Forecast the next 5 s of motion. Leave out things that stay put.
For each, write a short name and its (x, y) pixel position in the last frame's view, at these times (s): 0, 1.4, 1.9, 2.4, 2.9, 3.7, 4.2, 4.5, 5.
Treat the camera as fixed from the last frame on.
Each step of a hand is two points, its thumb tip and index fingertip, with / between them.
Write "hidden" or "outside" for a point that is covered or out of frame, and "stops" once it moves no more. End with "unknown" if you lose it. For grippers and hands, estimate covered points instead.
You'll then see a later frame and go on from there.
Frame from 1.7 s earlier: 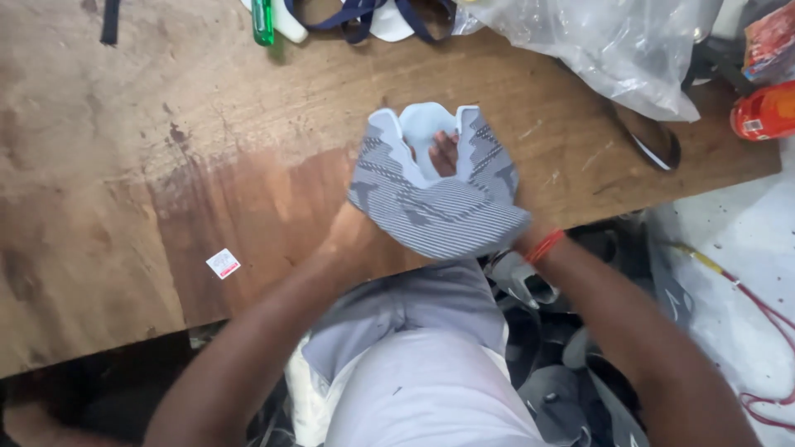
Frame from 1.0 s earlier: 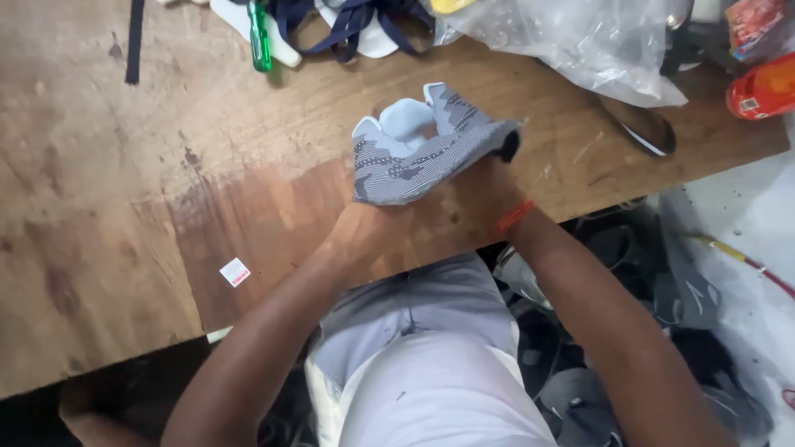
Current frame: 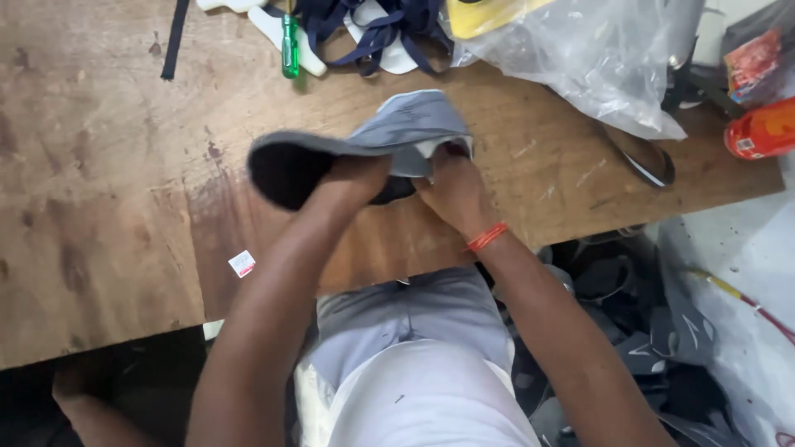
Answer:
grey patterned knit shoe upper: (373, 147) (375, 166) (374, 160) (378, 174) (376, 177) (340, 181) (431, 143) stops
left hand: (394, 134)/(395, 128) (391, 145)/(376, 128) (398, 164)/(401, 137) (386, 174)/(378, 140) (372, 188)/(371, 158) (410, 189)/(388, 155) (378, 168)/(382, 149) (383, 171)/(388, 142) (396, 165)/(409, 153)
right hand: (416, 174)/(434, 157) (431, 188)/(420, 169) (423, 188)/(417, 174) (405, 227)/(425, 186) (415, 206)/(406, 183) (406, 122)/(381, 95) (419, 157)/(399, 126) (429, 157)/(420, 125) (410, 155)/(419, 132)

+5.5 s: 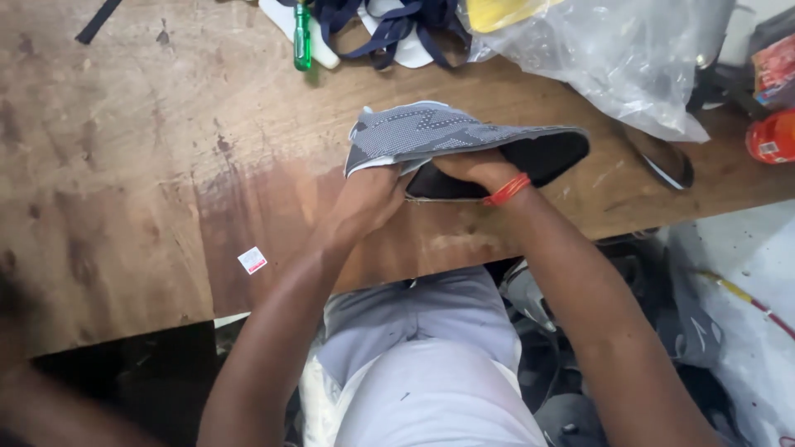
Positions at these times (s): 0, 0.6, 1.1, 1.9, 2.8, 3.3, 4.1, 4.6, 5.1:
grey patterned knit shoe upper: (450, 143) (442, 151) (444, 156) (454, 145) (464, 158) hidden hidden hidden hidden
left hand: (412, 173)/(413, 147) (407, 182)/(412, 162) (426, 212)/(417, 174) (437, 241)/(440, 187) (365, 158)/(378, 106) (506, 213)/(504, 194) (377, 167)/(378, 158) stops
right hand: (427, 141)/(425, 131) (444, 149)/(432, 133) (444, 170)/(443, 146) (468, 161)/(450, 134) (397, 250)/(382, 232) (420, 214)/(422, 175) (428, 187)/(438, 145) stops

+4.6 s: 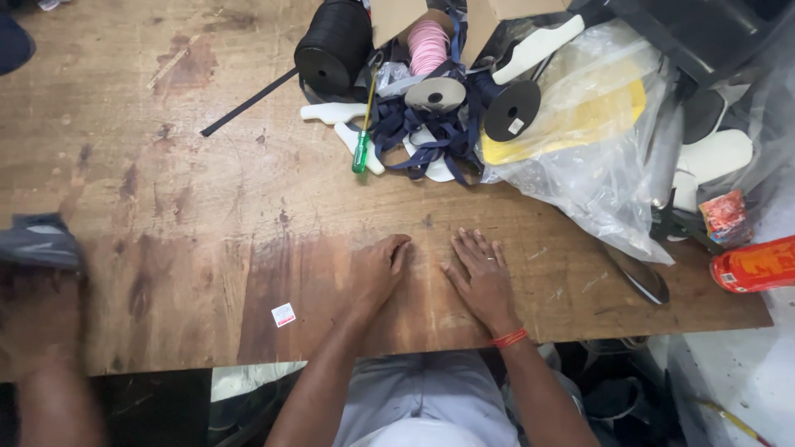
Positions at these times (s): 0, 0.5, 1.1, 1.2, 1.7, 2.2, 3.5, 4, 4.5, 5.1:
grey shoe upper with white logo: hidden hidden hidden hidden hidden hidden (560, 169) (569, 166) (472, 312) (470, 337)
left hand: (405, 245)/(406, 238) (405, 244)/(405, 237) (403, 244)/(403, 239) (403, 245)/(404, 239) (403, 245)/(404, 240) (404, 245)/(403, 239) (404, 246)/(406, 240) (408, 269)/(395, 239) (391, 338)/(416, 304) (408, 253)/(408, 228)
right hand: (444, 267)/(455, 238) (445, 267)/(455, 239) (446, 267)/(454, 238) (445, 267)/(454, 239) (445, 267)/(454, 238) (444, 267)/(453, 239) (550, 250)/(583, 250) (593, 228)/(604, 173) (503, 305)/(497, 266) (507, 308)/(504, 273)

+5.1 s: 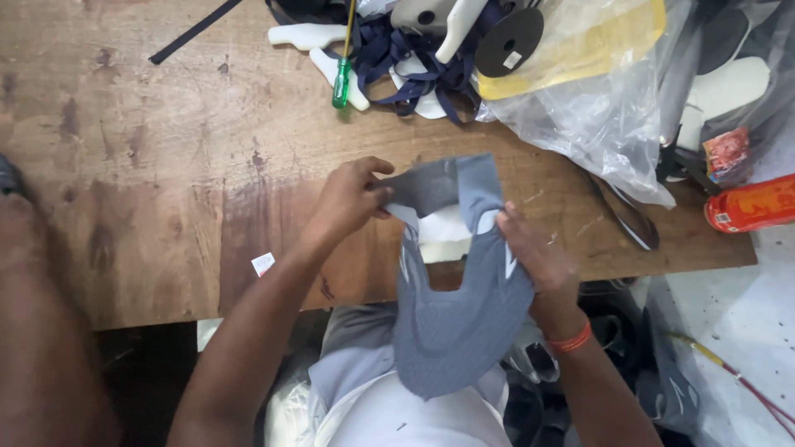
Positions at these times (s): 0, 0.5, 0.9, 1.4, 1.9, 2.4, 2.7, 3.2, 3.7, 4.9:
grey shoe upper with white logo: (457, 279) (450, 244) (431, 179) (426, 154) (452, 163) (448, 164) (450, 144) (462, 139) (460, 187) (431, 164)
left hand: (392, 195)/(391, 168) (470, 137)/(472, 118) (440, 227)/(429, 177) (408, 205)/(417, 179) (417, 195)/(420, 188) (439, 209)/(440, 174) (447, 217)/(439, 192) (452, 221)/(441, 190) (456, 202)/(456, 173) (407, 192)/(423, 179)
right hand: (499, 250)/(497, 214) (478, 205)/(475, 172) (466, 207)/(489, 218) (435, 169)/(436, 166) (447, 196)/(457, 182) (452, 187)/(457, 186) (436, 173)/(440, 172) (438, 183)/(446, 178) (456, 193)/(452, 195) (450, 217)/(452, 209)

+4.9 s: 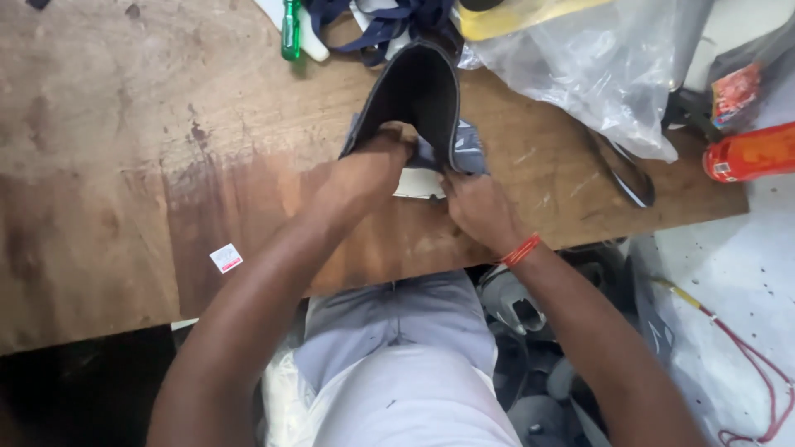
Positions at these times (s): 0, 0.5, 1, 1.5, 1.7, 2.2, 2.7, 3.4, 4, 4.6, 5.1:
grey shoe upper with white logo: (416, 122) (420, 146) (422, 134) (440, 202) (444, 182) (450, 155) (456, 163) (399, 143) (390, 150) (404, 169) (408, 171)
left hand: (392, 160)/(409, 143) (405, 210)/(414, 185) (419, 141)/(420, 141) (438, 224)/(432, 169) (436, 193)/(441, 151) (470, 231)/(463, 193) (487, 235)/(481, 174) (392, 158)/(394, 145) (405, 145)/(401, 131) (409, 192)/(411, 154) (420, 210)/(420, 174)
right hand: (442, 185)/(443, 175) (440, 190)/(423, 157) (441, 182)/(426, 144) (456, 211)/(437, 162) (448, 193)/(427, 154) (438, 193)/(438, 161) (435, 194)/(439, 166) (427, 170)/(431, 153) (446, 174)/(434, 153) (416, 205)/(430, 171) (421, 191)/(414, 169)

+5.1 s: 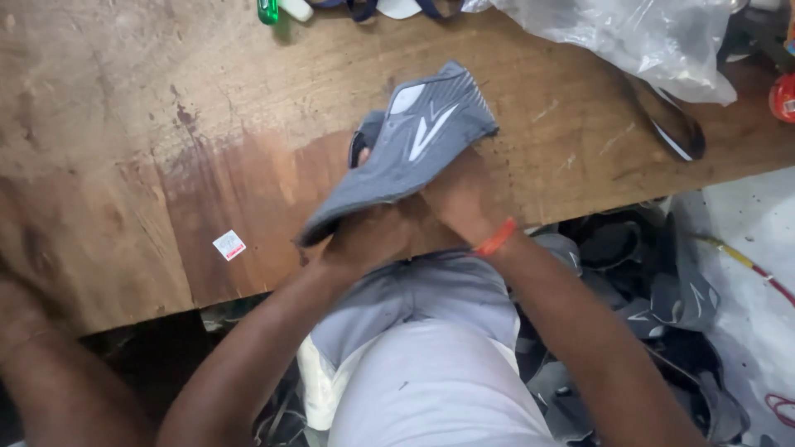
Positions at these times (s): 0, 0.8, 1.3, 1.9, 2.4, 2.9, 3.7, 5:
grey shoe upper with white logo: (404, 151) (392, 108) (443, 103) (450, 109) (447, 108) (448, 114) (457, 131) (465, 136)
left hand: (419, 193)/(417, 154) (411, 149)/(356, 104) (389, 132)/(389, 110) (403, 120)/(394, 111) (398, 153)/(396, 130) (388, 175)/(401, 144) (409, 215)/(400, 221) (445, 250)/(441, 180)
right hand: (419, 173)/(410, 148) (421, 187)/(432, 173) (408, 129)/(411, 105) (402, 142)/(414, 98) (421, 123)/(419, 93) (430, 129)/(430, 105) (450, 158)/(438, 124) (451, 150)/(440, 119)

